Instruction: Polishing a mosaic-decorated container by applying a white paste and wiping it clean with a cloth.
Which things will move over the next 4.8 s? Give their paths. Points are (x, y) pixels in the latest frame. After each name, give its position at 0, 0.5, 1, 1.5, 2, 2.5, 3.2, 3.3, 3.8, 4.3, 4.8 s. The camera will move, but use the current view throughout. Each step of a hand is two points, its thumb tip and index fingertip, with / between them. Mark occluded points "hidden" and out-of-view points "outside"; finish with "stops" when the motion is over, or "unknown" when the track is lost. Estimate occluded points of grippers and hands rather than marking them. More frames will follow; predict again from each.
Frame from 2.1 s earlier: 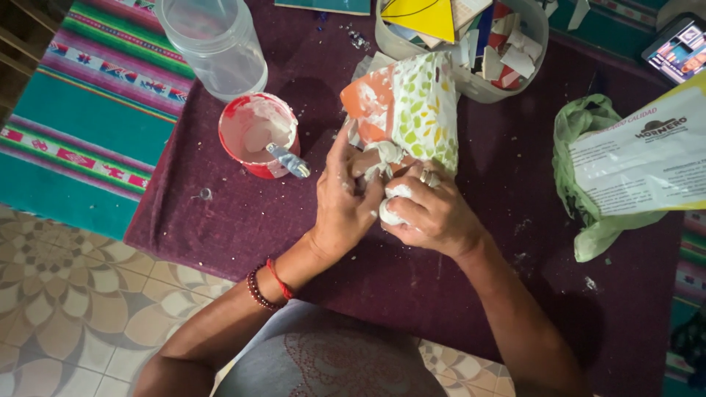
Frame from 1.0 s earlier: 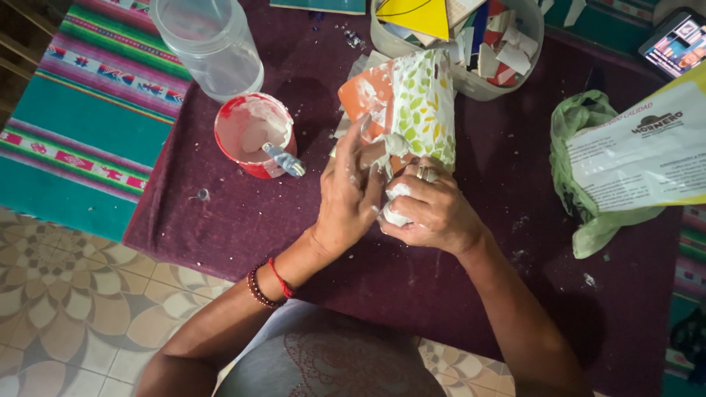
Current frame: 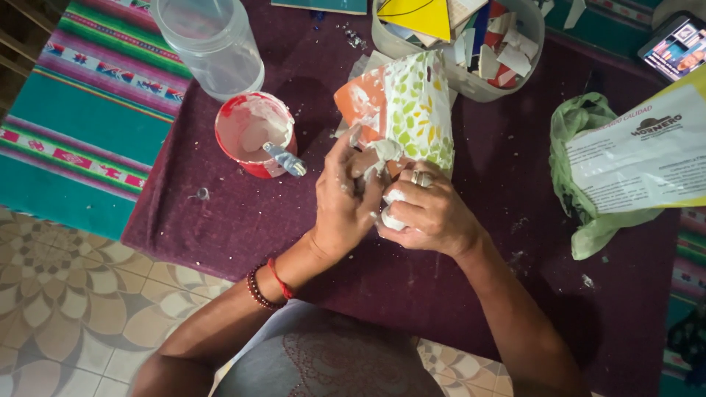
white wiping cloth: (390, 185) (396, 186) (398, 188) (410, 196) (411, 169) (428, 168) (426, 101) (424, 99) (421, 95) (427, 81) (425, 81)
left hand: (373, 174)/(350, 129) (379, 173)/(367, 122) (376, 174)/(370, 126) (372, 161)/(343, 119) (393, 187)/(365, 143) (378, 186)/(367, 151) (416, 187)/(413, 169) (408, 179)/(406, 159) (419, 168)/(393, 122) (429, 168)/(397, 117) (421, 166)/(392, 117)
right hand: (369, 217)/(396, 215) (372, 220)/(399, 214) (368, 224)/(398, 216) (428, 205)/(437, 200) (421, 170)/(418, 172) (453, 146)/(461, 144) (431, 61)/(417, 52) (432, 57)/(416, 52) (430, 54)/(418, 56) (441, 66)/(416, 59) (449, 52)/(429, 47)

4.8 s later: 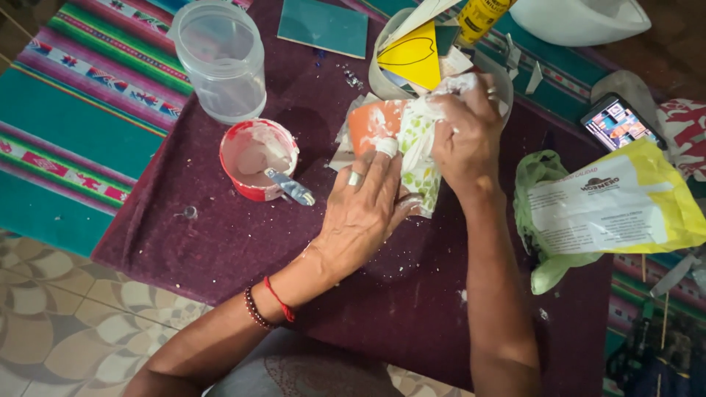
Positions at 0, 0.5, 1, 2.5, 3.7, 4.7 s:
white wiping cloth: (428, 130) (430, 134) (416, 141) (409, 136) (460, 194) (407, 146)
left hand: (421, 204)/(398, 159) (427, 221)/(400, 162) (417, 223)/(398, 161) (413, 219)/(398, 160) (410, 219)/(420, 205) (412, 211)/(406, 195)
right hand: (448, 108)/(431, 101) (457, 103)/(442, 101) (420, 122)/(409, 127) (416, 119)/(409, 130) (497, 165)/(495, 168) (412, 135)/(402, 140)

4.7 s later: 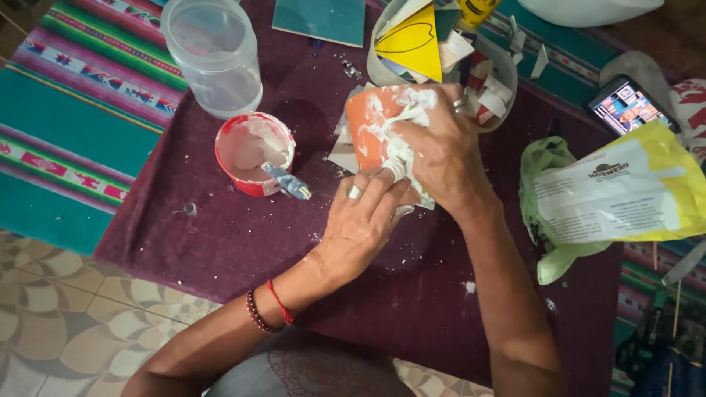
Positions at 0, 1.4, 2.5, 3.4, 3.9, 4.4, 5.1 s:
terracotta pot with green mosaic: (397, 141) (401, 138) (401, 135) (367, 166) (370, 160) (399, 142) (398, 139)
white wiping cloth: (405, 135) (409, 165) (393, 158) (311, 144) (351, 137) (412, 179) (410, 176)
left hand: (411, 201)/(404, 184) (377, 188)/(369, 150) (377, 187)/(347, 137) (357, 235)/(297, 185) (371, 236)/(315, 186) (401, 212)/(372, 157) (405, 212)/(375, 146)
right hand: (410, 122)/(400, 128) (439, 161)/(424, 141) (408, 159)/(404, 135) (303, 112)/(299, 97) (362, 103)/(369, 63) (440, 144)/(422, 119) (430, 139)/(412, 131)

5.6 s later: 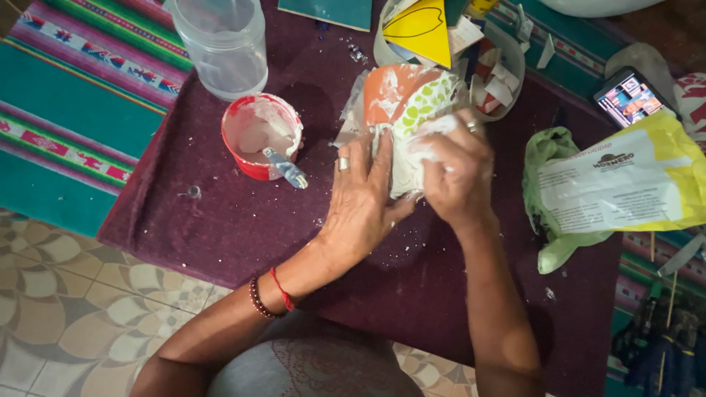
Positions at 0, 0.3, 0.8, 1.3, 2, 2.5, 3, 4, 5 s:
white wiping cloth: (417, 158) (417, 152) (423, 164) (428, 164) (452, 158) (436, 152) (439, 150) (438, 151) (446, 147)
left hand: (409, 197)/(385, 131) (413, 197)/(385, 133) (414, 197)/(386, 130) (415, 196)/(387, 132) (427, 200)/(421, 121) (429, 198)/(409, 114) stops
right hand: (430, 141)/(418, 144) (430, 129)/(415, 126) (431, 155)/(425, 154) (446, 130)/(437, 112) (477, 135)/(482, 104) (458, 135)/(445, 116) (471, 113)/(477, 79) (474, 109)/(468, 82) (489, 106)/(486, 82)

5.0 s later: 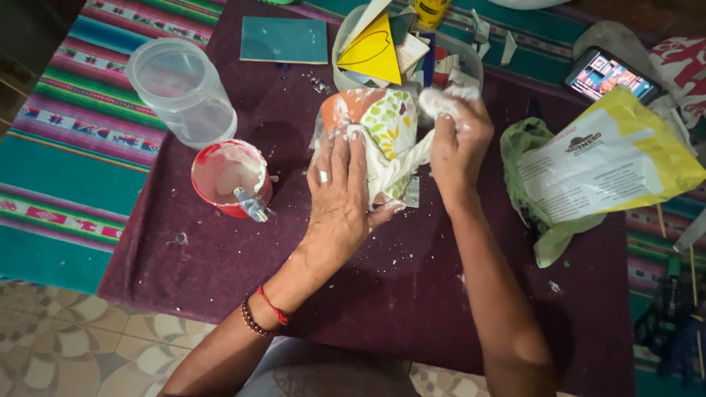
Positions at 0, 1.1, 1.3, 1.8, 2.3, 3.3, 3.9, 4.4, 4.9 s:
terracotta pot with green mosaic: (370, 143) (369, 145) (370, 144) (369, 145) (370, 142) (372, 148) (376, 153) (384, 136) (395, 131)
white wiping cloth: (406, 160) (390, 160) (393, 163) (391, 164) (426, 164) (411, 160) (392, 200) (382, 206) (416, 185)
left hand: (399, 208)/(358, 136) (400, 208)/(357, 138) (400, 208)/(357, 138) (399, 207)/(356, 138) (403, 213)/(353, 141) (394, 186)/(385, 149) (398, 189)/(324, 97) (399, 184)/(346, 84) (417, 180)/(366, 86)
right hand: (440, 114)/(432, 92) (408, 125)/(392, 108) (416, 123)/(407, 113) (410, 127)/(397, 110) (445, 140)/(443, 122) (419, 122)/(416, 114) (416, 123)/(405, 117) (393, 149)/(393, 133) (473, 93)/(468, 86)

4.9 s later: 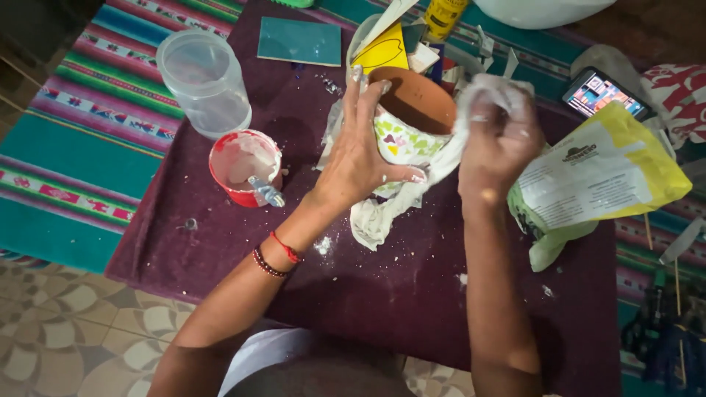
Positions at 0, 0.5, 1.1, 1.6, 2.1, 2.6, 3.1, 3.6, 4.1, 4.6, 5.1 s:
terracotta pot with green mosaic: (406, 127) (405, 126) (403, 126) (406, 126) (407, 128) (407, 127) (403, 125) (392, 129) (393, 137) stops
white wiping cloth: (425, 176) (416, 180) (412, 182) (414, 183) (416, 184) (418, 184) (424, 187) (411, 195) (412, 199) (417, 193) (409, 194)
left hand: (424, 175)/(382, 82) (426, 174)/(388, 84) (420, 167)/(385, 82) (422, 167)/(387, 82) (424, 165)/(388, 80) (420, 164)/(386, 80) (417, 157)/(378, 74) (402, 149)/(356, 77) (399, 146)/(357, 78) (395, 140)/(355, 74) (392, 139)/(354, 73)
right hand: (484, 92)/(479, 86) (405, 104)/(401, 93) (421, 123)/(403, 107) (445, 126)/(417, 119) (449, 127)/(427, 120) (456, 137)/(439, 127) (467, 139)/(445, 129) (433, 135)/(431, 128) (438, 135)/(427, 130) (448, 139)/(446, 137) (429, 134)/(451, 139)

